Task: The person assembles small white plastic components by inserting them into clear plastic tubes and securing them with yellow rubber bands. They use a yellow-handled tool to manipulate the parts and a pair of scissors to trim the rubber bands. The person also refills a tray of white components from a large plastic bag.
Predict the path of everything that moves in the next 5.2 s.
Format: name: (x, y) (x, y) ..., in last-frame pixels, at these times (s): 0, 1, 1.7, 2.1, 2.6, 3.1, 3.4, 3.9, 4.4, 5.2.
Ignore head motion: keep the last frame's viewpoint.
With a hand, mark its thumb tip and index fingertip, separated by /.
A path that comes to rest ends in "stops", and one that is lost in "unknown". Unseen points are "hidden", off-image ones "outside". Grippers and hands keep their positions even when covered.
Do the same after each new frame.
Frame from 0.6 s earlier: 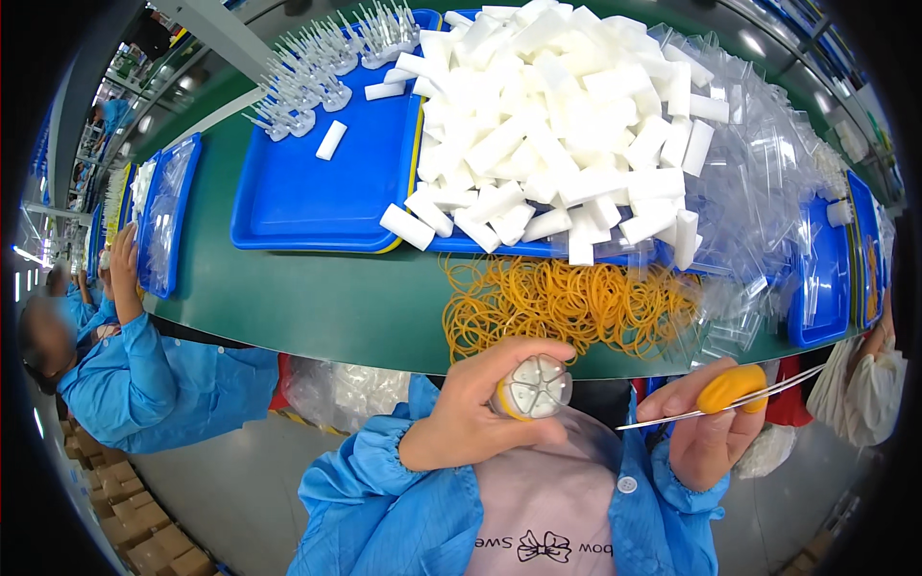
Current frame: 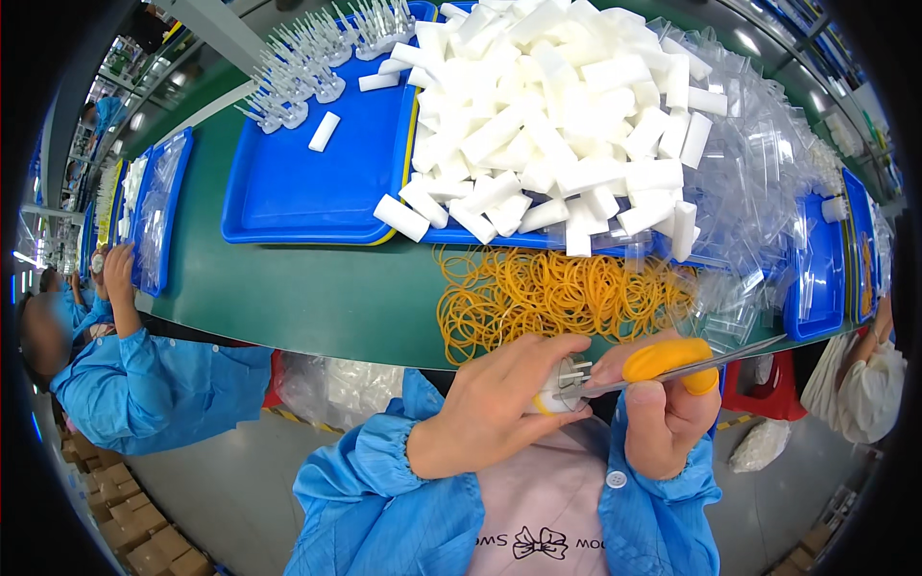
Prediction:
white cylindrical assembly with rubber band: (559, 387) (552, 379) (548, 389) (536, 390) (542, 397) (538, 398) (543, 402) (549, 397) (536, 383) (474, 353)
metal tweezers: (680, 370) (682, 380) (654, 343) (659, 346) (622, 357) (653, 322) (627, 326) (664, 322) (663, 361) (593, 355)
left hand: (580, 414)/(583, 339) (582, 415)/(579, 337) (579, 437)/(580, 355) (556, 441)/(562, 360) (562, 432)/(569, 367) (521, 413)/(559, 359) (526, 397)/(561, 371) (522, 381)/(572, 375) (519, 397)/(551, 350) (421, 359)/(479, 286)
right hand: (630, 384)/(630, 359) (619, 385)/(623, 362) (649, 349)/(640, 329) (632, 362)/(626, 338) (606, 383)/(607, 362) (641, 348)/(621, 328) (615, 366)/(605, 352) (649, 347)/(631, 331) (625, 366)/(637, 337) (610, 365)/(616, 357)

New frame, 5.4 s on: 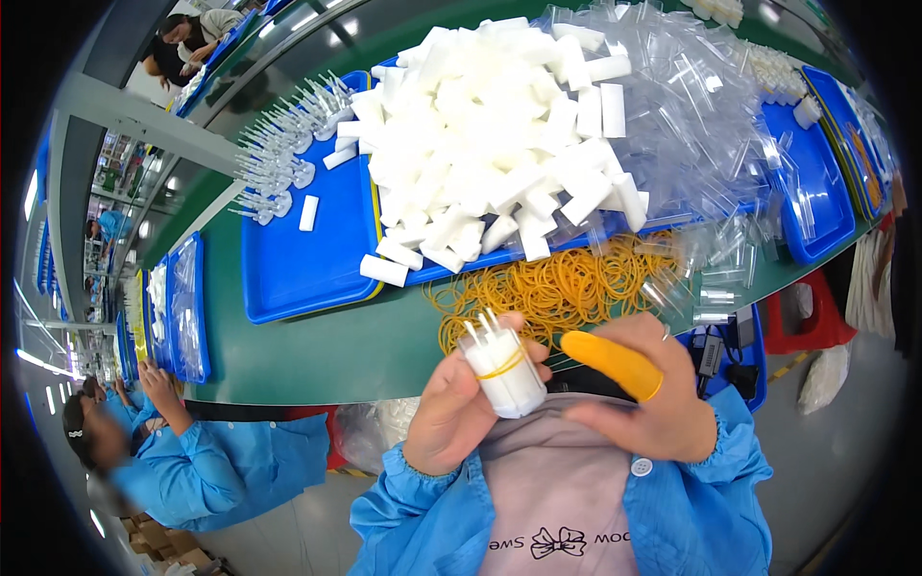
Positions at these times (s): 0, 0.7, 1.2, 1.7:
white cylindrical assembly with rubber band: (503, 370) (539, 390) (552, 387) (554, 386)
left hand: (460, 367)/(512, 319) (502, 385)/(558, 335) (533, 394)/(566, 330) (535, 396)/(568, 328)
right hand: (572, 425)/(572, 347) (552, 422)/(540, 349) (554, 432)/(557, 351) (554, 429)/(558, 349)

